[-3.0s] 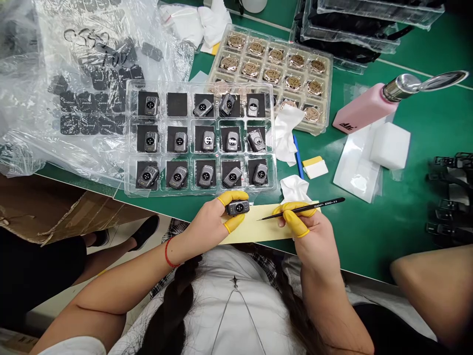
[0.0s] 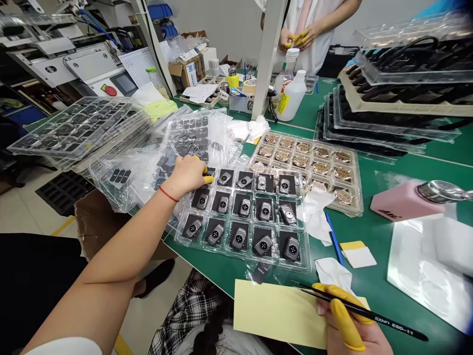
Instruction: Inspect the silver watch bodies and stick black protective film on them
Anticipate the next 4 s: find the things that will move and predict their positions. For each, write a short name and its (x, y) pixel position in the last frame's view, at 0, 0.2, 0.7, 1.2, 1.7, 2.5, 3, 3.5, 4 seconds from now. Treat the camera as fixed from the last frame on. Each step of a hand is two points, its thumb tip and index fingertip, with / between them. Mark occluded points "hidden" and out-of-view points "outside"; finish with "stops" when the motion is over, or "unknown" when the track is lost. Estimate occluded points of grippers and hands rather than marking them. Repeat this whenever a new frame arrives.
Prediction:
black tweezers: (358, 311) (357, 310) (361, 315) (342, 314) (337, 310) (337, 305) (337, 310) (344, 308) (346, 308)
silver watch body: (209, 174) (209, 174) (207, 176) (274, 281) (275, 283) stops
left hand: (212, 178)/(205, 176) (210, 180)/(205, 175) (205, 178)/(203, 171) (269, 297)/(278, 276) (271, 294)/(279, 275) (270, 294)/(280, 275) (273, 294)/(281, 274) stops
right hand: (322, 301)/(325, 295) (316, 299)/(317, 298) (320, 300)/(319, 304) (311, 309)/(306, 303) (308, 308)/(301, 304) (315, 303)/(313, 308) (307, 307)/(303, 304) (319, 306)/(316, 310) (317, 297)/(315, 295)

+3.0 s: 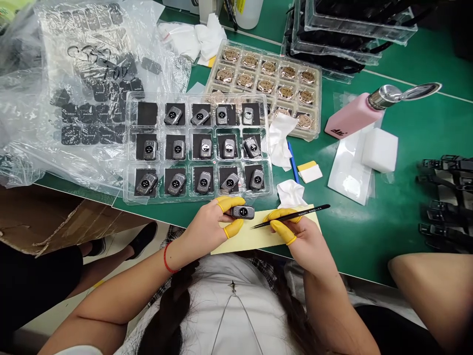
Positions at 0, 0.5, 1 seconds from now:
right hand: (269, 221)/(266, 221) (278, 217)/(275, 221) (277, 212)/(275, 210)

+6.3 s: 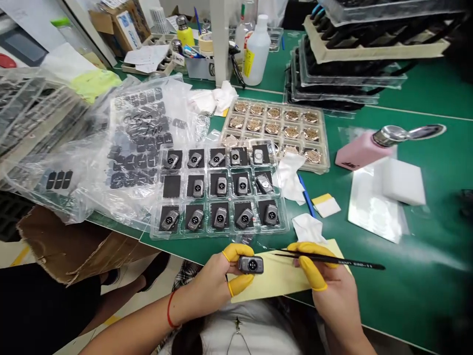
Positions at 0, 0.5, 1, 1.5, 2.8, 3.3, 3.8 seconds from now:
black tweezers: (328, 259) (321, 263) (319, 266) (307, 262) (305, 257) (301, 261) (316, 261)
silver watch body: (251, 264) (239, 256) (238, 253) (246, 249) stops
left hand: (251, 276)/(253, 257) (242, 269)/(238, 247) (242, 263)/(233, 243) (249, 259)/(243, 240) (250, 260)/(245, 240) (250, 261)/(246, 241) (255, 261)/(245, 240)
right hand: (297, 255)/(295, 257) (294, 261)/(291, 256) (291, 265)/(287, 260) (284, 266)/(277, 264) (283, 260)/(282, 264) (277, 266)/(274, 265) (293, 261)/(291, 259)

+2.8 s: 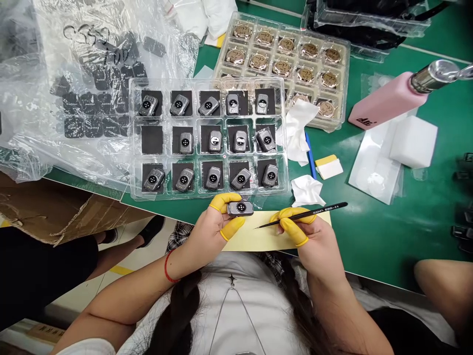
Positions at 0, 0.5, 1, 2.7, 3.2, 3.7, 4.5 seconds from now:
black tweezers: (303, 215) (297, 219) (316, 219) hidden hidden (310, 230) (302, 222)
silver watch body: (240, 208) (240, 208) (241, 208) (175, 195) (142, 139) hidden hidden
left hand: (245, 219)/(240, 201) (245, 220)/(241, 201) (250, 220)/(240, 200) (188, 199)/(175, 187) (159, 144)/(147, 135) (183, 147)/(172, 141) (199, 162)/(194, 138)
right hand: (279, 219)/(277, 222) (271, 224)/(268, 223) (290, 219)/(290, 217) unknown

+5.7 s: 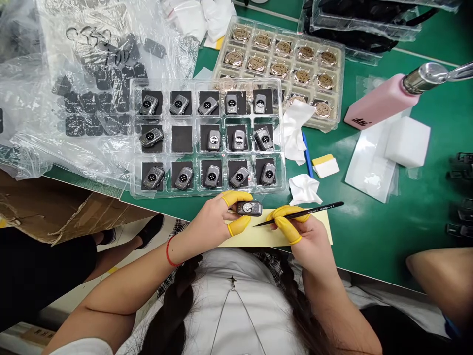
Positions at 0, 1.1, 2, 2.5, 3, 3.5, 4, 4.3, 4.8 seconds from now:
black tweezers: (299, 214) (313, 211) stops
right hand: (276, 218)/(271, 220) (287, 211)/(284, 212) stops

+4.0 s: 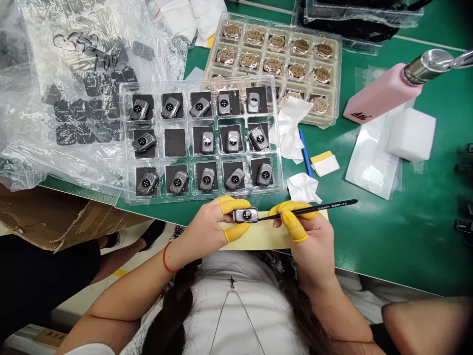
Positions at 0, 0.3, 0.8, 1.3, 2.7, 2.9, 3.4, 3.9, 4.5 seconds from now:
black tweezers: (307, 210) (307, 211) (308, 211) (308, 211) (309, 213) (309, 213) (308, 212) (308, 213) (334, 214)
silver watch body: (245, 215) (246, 215) (246, 215) (246, 215) (247, 216) (247, 216) (246, 215) (246, 214) (234, 220)
left hand: (245, 227)/(253, 209) (247, 227)/(252, 208) (250, 228)/(252, 207) (248, 228)/(251, 208) (250, 230)/(251, 207) (250, 229)/(250, 207) (250, 228)/(252, 207) (248, 224)/(250, 206) (241, 235)/(239, 211)
right hand: (281, 211)/(278, 216) (282, 212)/(279, 215) (282, 211)/(280, 216) (282, 212)/(280, 215) (284, 212)/(282, 215) (284, 212)/(281, 216) (284, 212)/(281, 213) (282, 213)/(279, 214) (307, 209)/(308, 205)

